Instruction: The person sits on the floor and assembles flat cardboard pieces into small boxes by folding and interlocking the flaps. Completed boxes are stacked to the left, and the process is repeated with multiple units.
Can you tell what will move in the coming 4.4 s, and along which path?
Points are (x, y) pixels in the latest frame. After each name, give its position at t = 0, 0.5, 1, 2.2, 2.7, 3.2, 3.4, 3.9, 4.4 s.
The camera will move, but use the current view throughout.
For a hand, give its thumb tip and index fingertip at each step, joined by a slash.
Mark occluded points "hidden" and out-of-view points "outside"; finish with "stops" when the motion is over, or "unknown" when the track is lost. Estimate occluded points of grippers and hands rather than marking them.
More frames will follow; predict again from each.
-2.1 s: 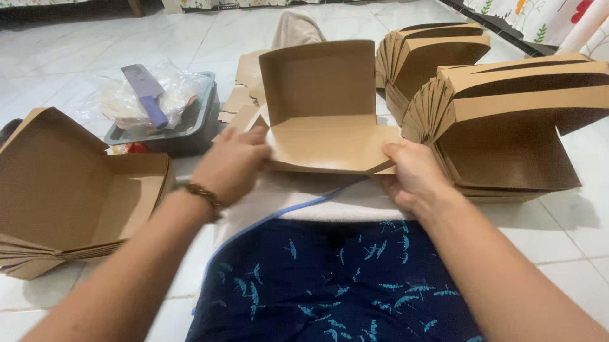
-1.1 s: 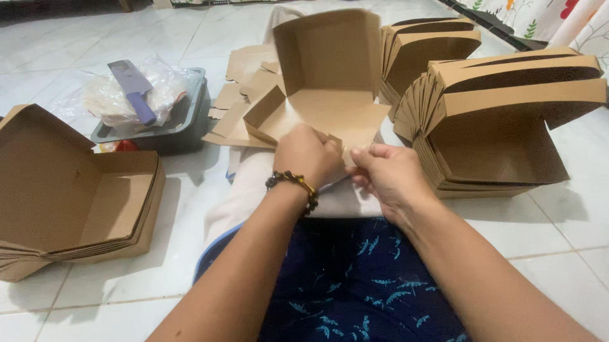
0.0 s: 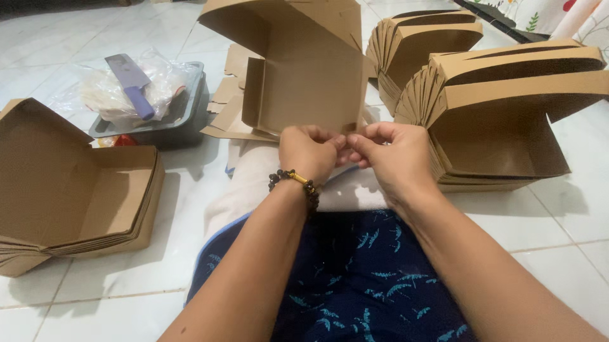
brown cardboard clamshell box: (303, 71) (294, 73) (294, 73) (179, 185) (206, 161) (286, 163) (309, 171) (316, 113) (253, 106)
left hand: (339, 138)/(339, 141) (344, 138)/(345, 130) (357, 125)/(352, 122) (192, 127)/(178, 129) (194, 116)/(183, 116) (244, 59)/(243, 77) (276, 96)/(262, 100) (158, 57)/(235, 89) (208, 109)/(237, 101)
right hand: (352, 137)/(350, 140) (355, 142)/(355, 137) (352, 125)/(358, 112) (278, 138)/(292, 113) (300, 104)/(303, 93) (355, 66)/(345, 81) (327, 92)/(348, 92) (418, 43)/(404, 61) (317, 99)/(332, 50)

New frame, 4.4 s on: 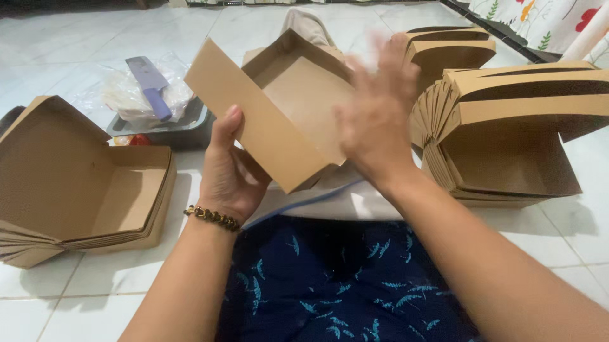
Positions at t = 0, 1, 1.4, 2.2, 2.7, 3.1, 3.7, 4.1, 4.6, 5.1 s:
brown cardboard clamshell box: (276, 112) (231, 127) (204, 122) (218, 132) (204, 130) (54, 128) (57, 142) (60, 144) (62, 146) (66, 158)
left hand: (234, 113)/(259, 106) (185, 116)/(177, 90) (169, 118)/(180, 107) (176, 114)/(185, 96) (144, 121)/(143, 112) (99, 188)/(15, 173) (67, 200)/(21, 209) (83, 197)/(33, 208) (98, 207)/(20, 209) (160, 195)/(155, 183)
right hand: (336, 108)/(354, 61) (277, 124)/(266, 121) (258, 101)/(250, 101) (242, 53)/(267, 67) (169, 66)/(173, 67) (212, 161)/(199, 151) (228, 205)/(229, 207) stops

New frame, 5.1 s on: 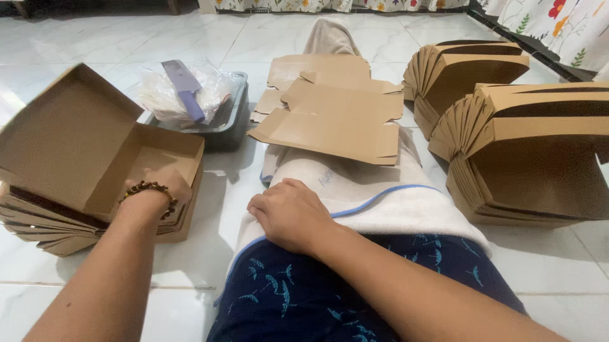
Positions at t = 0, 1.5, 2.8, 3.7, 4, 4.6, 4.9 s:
brown cardboard clamshell box: (107, 157) (111, 184) stops
brown cardboard box blank: (333, 120) (337, 130) (339, 129) (339, 86) (322, 118) (331, 111) (348, 85)
brown cardboard box blank: hidden (403, 144) (293, 168) (320, 142) (336, 167) (344, 152) (345, 141)
left hand: (187, 195)/(182, 183) (274, 151)/(268, 148) (277, 169)/(275, 164) (281, 176)/(278, 167) (274, 153)/(258, 99) (351, 189)/(327, 164) (342, 186)/(318, 139)
right hand: (254, 212)/(256, 214) (341, 165)/(343, 159) (317, 159)/(311, 157) (362, 117)/(363, 115) (371, 146)/(370, 151) (381, 140)/(380, 133) (397, 137)/(392, 124)

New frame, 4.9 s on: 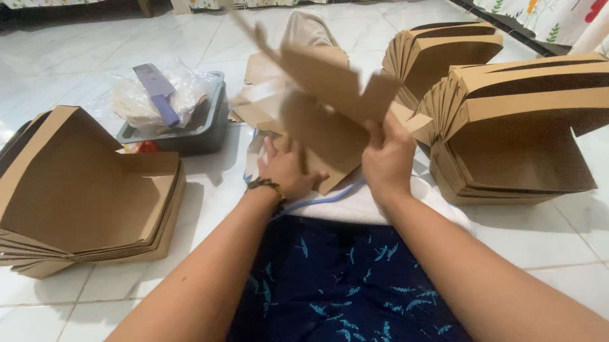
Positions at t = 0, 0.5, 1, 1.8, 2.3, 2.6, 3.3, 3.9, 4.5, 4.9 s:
brown cardboard box blank: (319, 76) (303, 117) (257, 85) (253, 87) (191, 93) (188, 83) (210, 91) (238, 102) (244, 114) (247, 119)
brown cardboard box blank: (319, 133) (323, 114) stops
left hand: (324, 178)/(298, 134) (226, 151)/(234, 144) (287, 97)/(290, 105) (269, 117)/(277, 114) (230, 120)/(226, 120) (209, 110)/(214, 116) (245, 132)/(247, 141) (248, 134)/(244, 128) (261, 130)/(259, 132) (266, 133)/(263, 133)
right hand: (372, 126)/(367, 113) (371, 111)/(365, 109) (288, 171)/(303, 122) (281, 120)/(293, 132) (244, 124)/(261, 126) (237, 125)/(235, 124) (273, 123)/(259, 145) (293, 105)/(280, 124) (280, 137)/(291, 121) (275, 135)/(288, 119)

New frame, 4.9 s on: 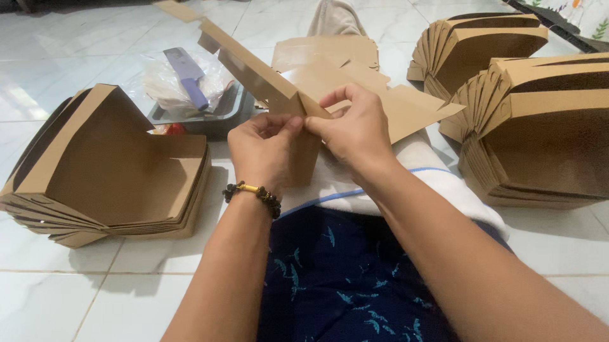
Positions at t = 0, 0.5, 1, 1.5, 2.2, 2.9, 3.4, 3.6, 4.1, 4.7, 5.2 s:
brown cardboard box blank: (281, 105) (265, 108) (242, 129) (304, 76) (281, 89) (278, 118) (295, 83) (297, 84) (293, 89) (296, 90) (294, 102)
left hand: (299, 120)/(295, 120) (279, 127)/(277, 129) (276, 131)/(269, 109) (261, 178)/(251, 145) (302, 81)/(304, 71) (278, 55)/(275, 40) (300, 71)/(300, 58) (304, 85)/(305, 69) (295, 88)/(296, 87) (285, 80)/(291, 87) (296, 93)/(300, 103)
right hand: (308, 122)/(321, 107) (305, 129)/(315, 125) (295, 116)/(291, 120) (385, 80)/(363, 79) (315, 104)/(300, 71) (329, 114)/(310, 64) (316, 84)/(325, 85) (319, 88)/(340, 79) (320, 94)/(331, 90) (316, 95)/(323, 96) (342, 94)/(318, 132)

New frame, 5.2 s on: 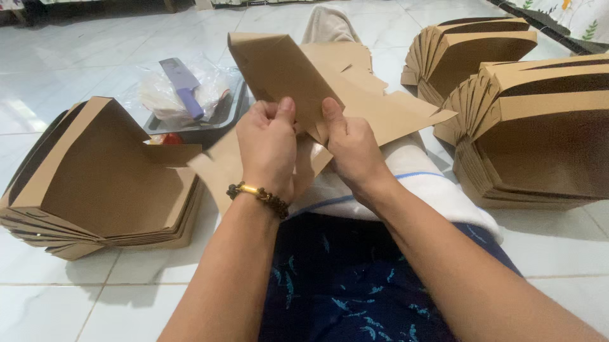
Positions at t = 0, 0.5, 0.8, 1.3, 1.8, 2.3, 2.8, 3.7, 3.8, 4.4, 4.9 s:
brown cardboard box blank: (285, 109) (279, 98) (275, 126) (287, 121) (277, 132) (278, 132) (282, 131) (287, 128) (287, 129) (334, 105) (337, 97)
left hand: (287, 100)/(292, 109) (277, 103)/(279, 83) (319, 153)/(335, 140) (333, 161)/(341, 158) (331, 133)/(332, 123) (329, 133)/(324, 132) (330, 136)/(325, 134) (322, 143)/(326, 130) (321, 143)/(332, 129) (294, 163)/(299, 159) (341, 154)/(345, 153)
right hand: (332, 101)/(310, 138) (336, 87)/(314, 122) (356, 83)/(337, 137) (384, 130)/(382, 143) (361, 120)/(357, 104) (341, 125)/(356, 101) (344, 119)/(365, 111) (348, 117)/(337, 107) (340, 119)/(331, 107) (406, 66)/(397, 59) (376, 109)/(356, 124)

